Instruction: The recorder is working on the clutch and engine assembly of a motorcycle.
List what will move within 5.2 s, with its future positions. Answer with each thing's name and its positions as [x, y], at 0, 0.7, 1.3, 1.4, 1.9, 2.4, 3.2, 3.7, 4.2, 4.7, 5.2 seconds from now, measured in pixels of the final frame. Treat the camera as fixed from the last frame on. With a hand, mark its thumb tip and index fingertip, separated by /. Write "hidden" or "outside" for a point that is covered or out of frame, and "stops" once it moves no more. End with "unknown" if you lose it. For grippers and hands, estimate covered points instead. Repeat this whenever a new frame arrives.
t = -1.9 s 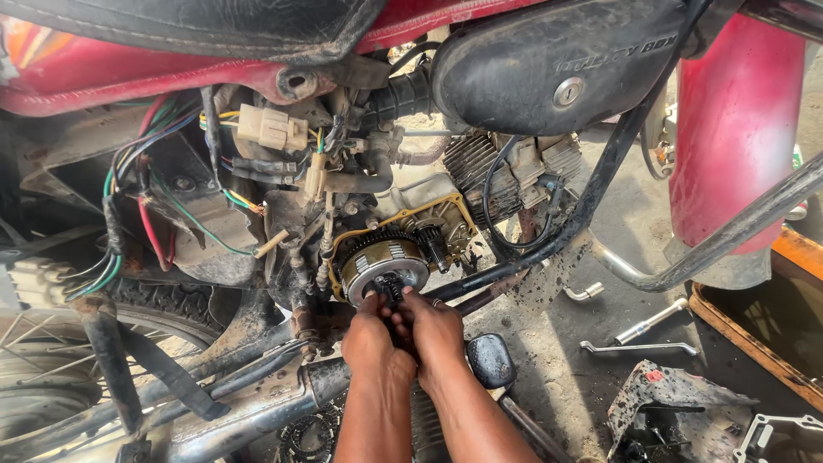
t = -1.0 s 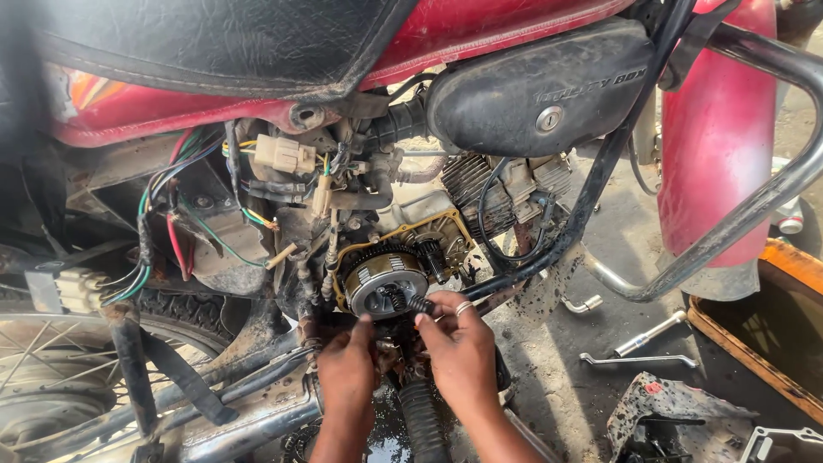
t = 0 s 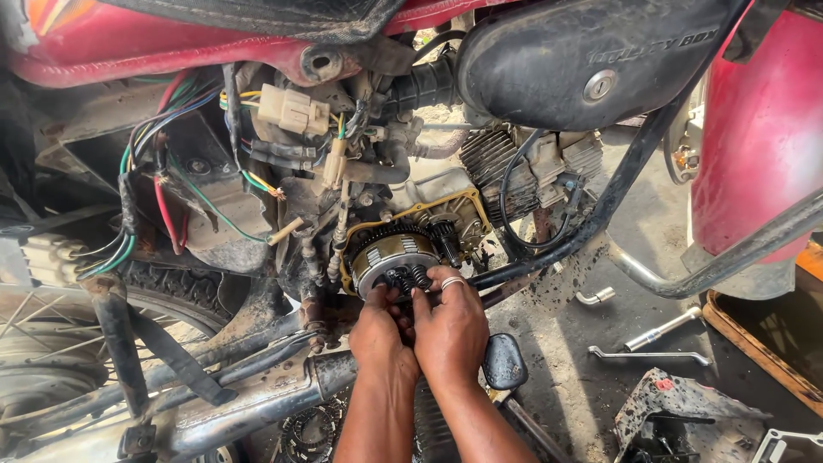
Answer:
left hand: [378, 285]/[394, 292] [379, 288]/[394, 293] [379, 287]/[393, 292] [380, 287]/[394, 292] [379, 289]/[393, 295] [368, 305]/[380, 287] [373, 299]/[385, 306] [362, 304]/[381, 308] [356, 309]/[377, 312] [352, 309]/[376, 314] [335, 294]/[380, 300]
right hand: [416, 294]/[432, 274] [413, 289]/[430, 272] [411, 282]/[430, 276] [411, 279]/[430, 274] [419, 292]/[429, 283] [380, 349]/[384, 317] [386, 317]/[398, 294] [382, 309]/[393, 294] [377, 302]/[390, 291] [377, 293]/[387, 283] [396, 332]/[398, 312]

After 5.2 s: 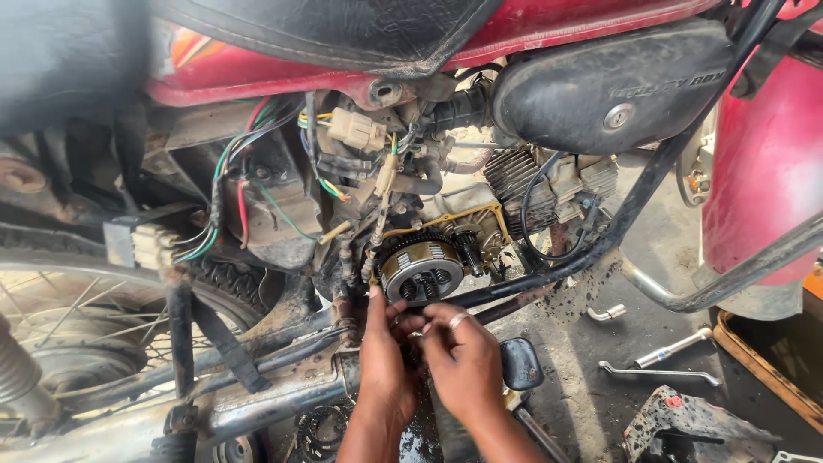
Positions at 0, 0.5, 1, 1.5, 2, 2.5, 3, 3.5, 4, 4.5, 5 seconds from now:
black clutch coil spring: hidden hidden [430, 318] [418, 287] [415, 285] [417, 284] [421, 285] [423, 287] hidden hidden hidden
left hand: [372, 291]/[409, 300] [392, 296]/[419, 303] [412, 311]/[423, 306] [369, 309]/[377, 310] [370, 310]/[376, 312] [372, 309]/[380, 312] [371, 310]/[379, 311] [372, 310]/[381, 310] [370, 309]/[378, 309] stops
right hand: [428, 328]/[430, 311] [434, 375]/[422, 341] [430, 330]/[438, 307] [415, 301]/[428, 285] [408, 291]/[424, 277] [405, 285]/[424, 273] [406, 286]/[427, 278] [407, 286]/[428, 276] [434, 288]/[455, 285] [435, 280]/[447, 286] [406, 285]/[424, 284]

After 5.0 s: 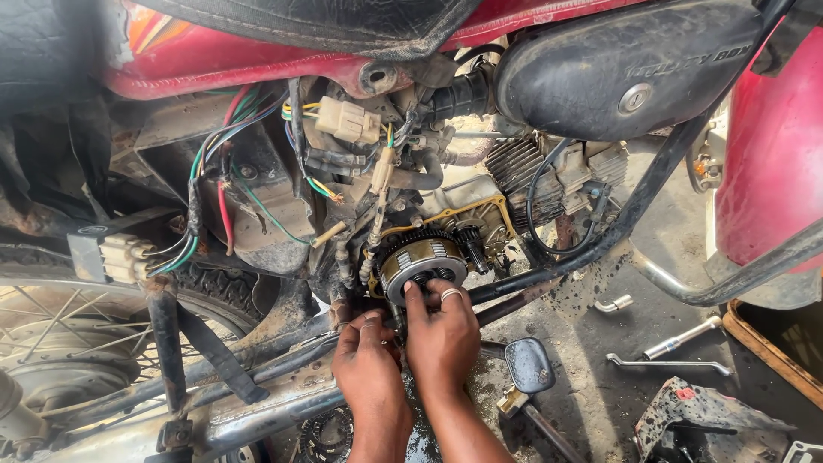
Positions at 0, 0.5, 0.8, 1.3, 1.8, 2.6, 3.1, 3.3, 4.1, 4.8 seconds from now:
left hand: [373, 320]/[381, 316] [372, 320]/[381, 316] [372, 315]/[380, 314] [373, 317]/[380, 315] [376, 318]/[384, 320] [396, 312]/[406, 320] [408, 300]/[423, 318] [410, 299]/[425, 313] [410, 298]/[424, 313] [401, 314]/[414, 313]
right hand: [411, 287]/[430, 286] [412, 287]/[431, 285] [435, 301]/[446, 298] [426, 297]/[438, 306] [425, 298]/[441, 303] [450, 299]/[457, 299] [433, 294]/[443, 305] [432, 297]/[445, 304] [433, 294]/[442, 304] [465, 301]/[469, 293]

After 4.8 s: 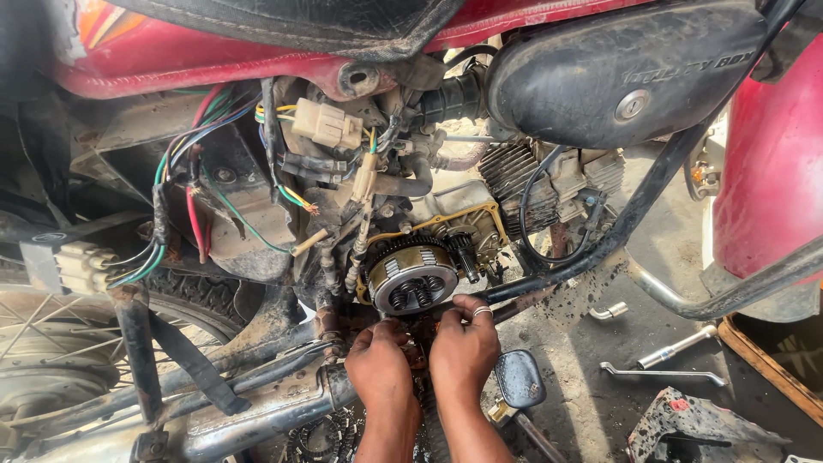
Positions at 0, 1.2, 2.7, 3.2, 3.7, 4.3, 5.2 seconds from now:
left hand: [385, 324]/[399, 322] [385, 319]/[399, 322] outside outside outside outside outside

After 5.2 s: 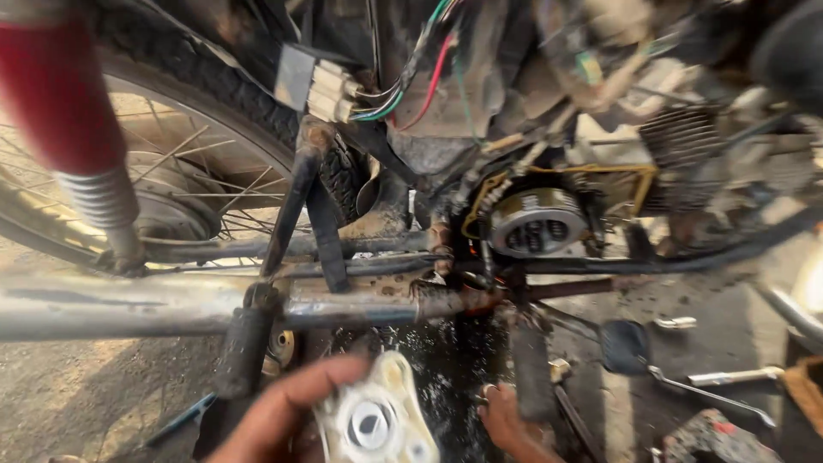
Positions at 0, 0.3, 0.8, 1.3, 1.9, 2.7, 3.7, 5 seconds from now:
square metal clutch lifter plate with bearing: [370, 423] [378, 413] [403, 432] [391, 421] [482, 423] [518, 394] [543, 351] [534, 268]
small metal bolt: hidden hidden hidden hidden hidden hidden [584, 381] [560, 261]
left hand: outside/[355, 374] [350, 412]/[351, 360] [382, 433]/[380, 370] [391, 424]/[375, 360] [477, 459]/[481, 389] [514, 421]/[513, 348] [524, 363]/[534, 298] [516, 271]/[516, 273]
right hand: [480, 405]/[483, 395] [475, 389]/[478, 383] [469, 395]/[476, 386] [469, 396]/[473, 390] [529, 453]/[529, 446] [717, 437]/[712, 426] [614, 383]/[596, 373] [537, 284]/[536, 274]

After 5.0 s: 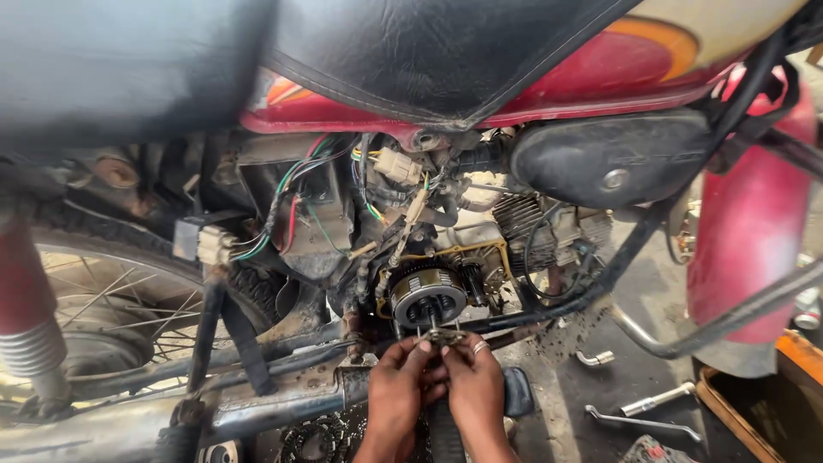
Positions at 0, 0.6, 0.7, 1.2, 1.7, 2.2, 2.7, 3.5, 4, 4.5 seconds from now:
square metal clutch lifter plate with bearing: [442, 338] [437, 335] [439, 334] [441, 330] [435, 329] [437, 326] [437, 320] [439, 313] stops
small metal bolt: [458, 329] [456, 325] [457, 324] [459, 321] [453, 321] [453, 317] [453, 310] hidden hidden hidden
left hand: [424, 346]/[428, 346] [425, 341]/[424, 334] [426, 340]/[426, 333] [425, 337]/[426, 329] [422, 338]/[423, 329] [423, 334]/[423, 328] [423, 329]/[425, 326] stops
right hand: [446, 352]/[445, 343] [443, 336]/[449, 329] [442, 334]/[447, 329] [446, 330]/[449, 328] [443, 330]/[449, 326] [446, 330]/[450, 328] [450, 329]/[458, 325] [456, 313]/[459, 318] stops

